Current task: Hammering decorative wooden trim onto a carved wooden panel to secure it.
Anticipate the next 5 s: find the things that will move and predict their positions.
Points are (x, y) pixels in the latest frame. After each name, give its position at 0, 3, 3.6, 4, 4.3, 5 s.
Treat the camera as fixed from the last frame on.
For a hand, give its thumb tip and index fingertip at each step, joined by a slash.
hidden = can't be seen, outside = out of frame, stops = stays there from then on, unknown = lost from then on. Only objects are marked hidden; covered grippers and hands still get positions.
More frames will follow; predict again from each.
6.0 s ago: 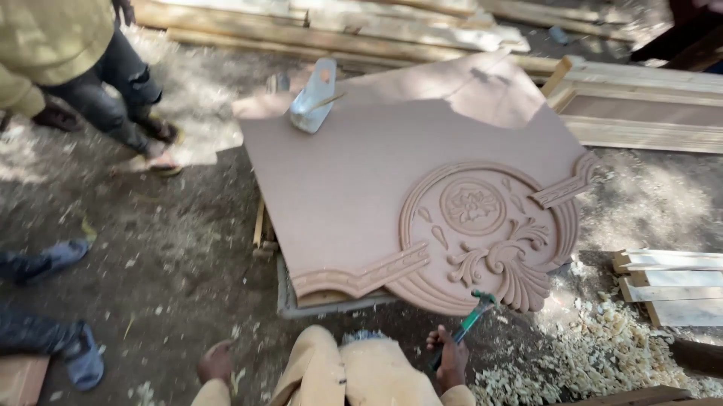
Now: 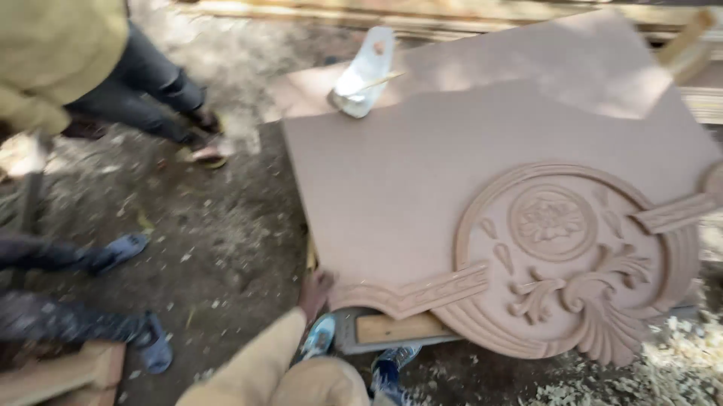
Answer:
left hand: (333, 269)/(335, 275) (332, 289)/(336, 288) (338, 294)/(340, 291) (334, 306)/(336, 305) (312, 351)/(316, 353) (289, 380)/(293, 380)

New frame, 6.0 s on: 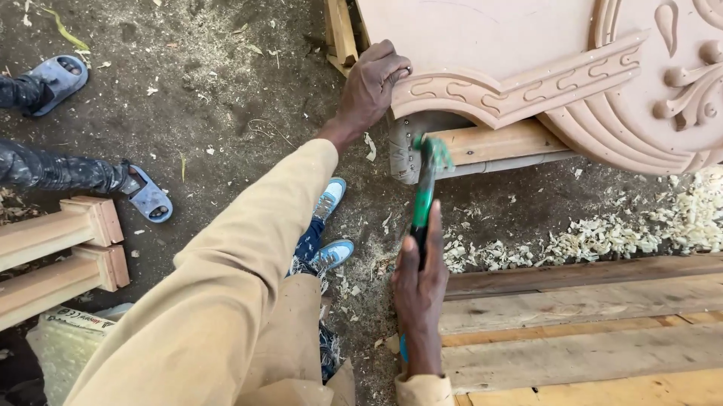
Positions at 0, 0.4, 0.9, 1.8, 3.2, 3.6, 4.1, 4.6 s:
green and black claw hammer: (424, 197) (437, 122) (427, 106) (431, 98) (436, 119) (473, 124) (451, 152) (439, 115)
left hand: (405, 65)/(405, 74) (408, 74)/(405, 71) (406, 74)/(405, 75) (389, 4)/(396, 10) (405, 73)/(403, 73) (389, 59)/(394, 61) (399, 74)/(404, 67) (401, 74)/(402, 72)
right hand: (413, 243)/(435, 208) (424, 175)/(449, 139) (420, 156)/(440, 123) (418, 163)/(442, 127) (420, 159)/(444, 131) (465, 153)/(478, 113) (442, 193)/(460, 161) (430, 169)/(446, 134)

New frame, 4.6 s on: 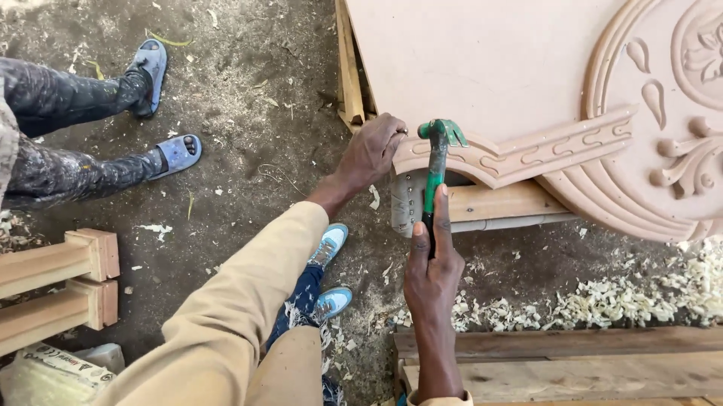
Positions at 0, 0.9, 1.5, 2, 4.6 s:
green and black claw hammer: (435, 176) (419, 167) (485, 158) (584, 19) hidden
left hand: (402, 135)/(402, 134) (405, 137)/(404, 136) (408, 77)/(413, 70) (416, 77)/(415, 62) (410, 68)/(405, 66)
right hand: (426, 228)/(442, 194) (414, 220)/(434, 189) (481, 201)/(504, 157) (602, 78)/(586, 135) (557, 71)/(539, 26)

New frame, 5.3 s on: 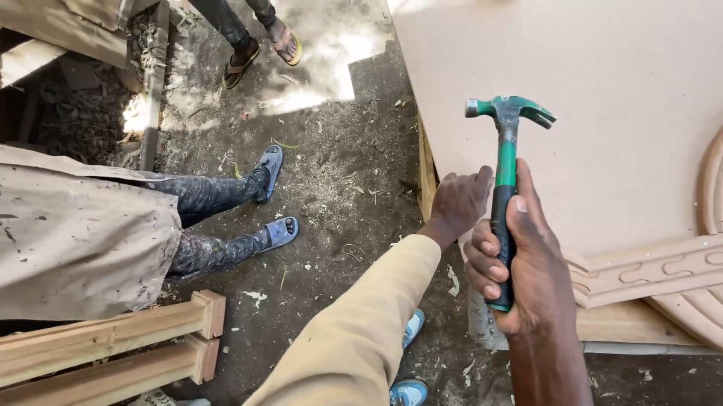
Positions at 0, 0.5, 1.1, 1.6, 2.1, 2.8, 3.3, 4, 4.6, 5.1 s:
green and black claw hammer: (506, 175) (504, 187) (591, 278) (504, 299) (504, 275) (571, 333) (613, 384) (550, 353) outside outside
left hand: (492, 179)/(485, 179) (478, 180)/(476, 180) (478, 183)/(479, 177) (483, 180)/(473, 178) (484, 176)/(479, 178) (482, 176)/(478, 177) (477, 174)/(476, 175) (480, 180)/(484, 166) (589, 318)/(600, 260) (591, 339)/(590, 313)
right hand: (514, 200)/(519, 158) (513, 218)/(492, 168) (562, 334)/(594, 297) (487, 347)/(509, 322) (493, 327)/(509, 297) (517, 374)/(548, 353) (526, 376)/(567, 354) (522, 405)/(544, 377) outside outside

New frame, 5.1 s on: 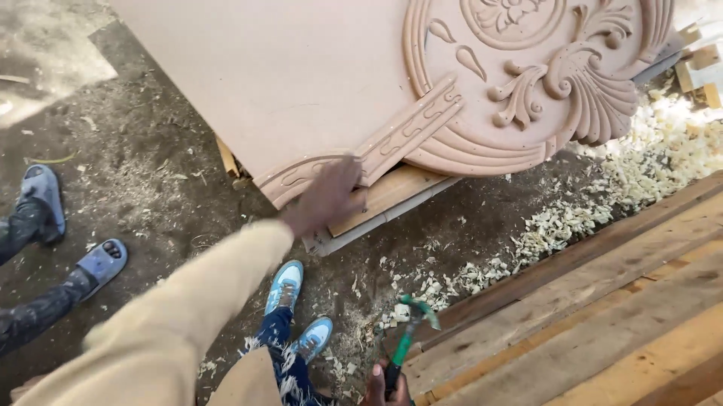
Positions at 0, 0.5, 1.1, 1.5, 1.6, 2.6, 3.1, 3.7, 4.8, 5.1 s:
green and black claw hammer: (402, 344) (408, 329) (398, 345) (395, 353) (388, 349) (394, 245) (378, 226) (395, 231) (461, 129) (448, 157)
carved wooden panel with trim: (384, 73) (384, 73) (384, 73) (384, 73) (384, 73) (384, 73) (384, 73) (384, 73) (369, 119) (359, 123)
left hand: (367, 208)/(359, 189) (367, 333)/(385, 334) (370, 351)/(365, 372) (359, 376)/(359, 380) (357, 374)/(357, 371) (367, 175)/(363, 180) (360, 175)/(361, 182) (361, 173)/(363, 180) (350, 149)/(342, 159) (324, 180)/(319, 190)
right hand: (379, 362)/(388, 360) (370, 346)/(372, 346) (371, 363)/(370, 375) (371, 366)/(367, 382) (365, 367)/(363, 382) (378, 283)/(408, 253) (364, 264)/(390, 232) (376, 265)/(395, 241) (458, 155)/(471, 137) (437, 184)/(448, 183)

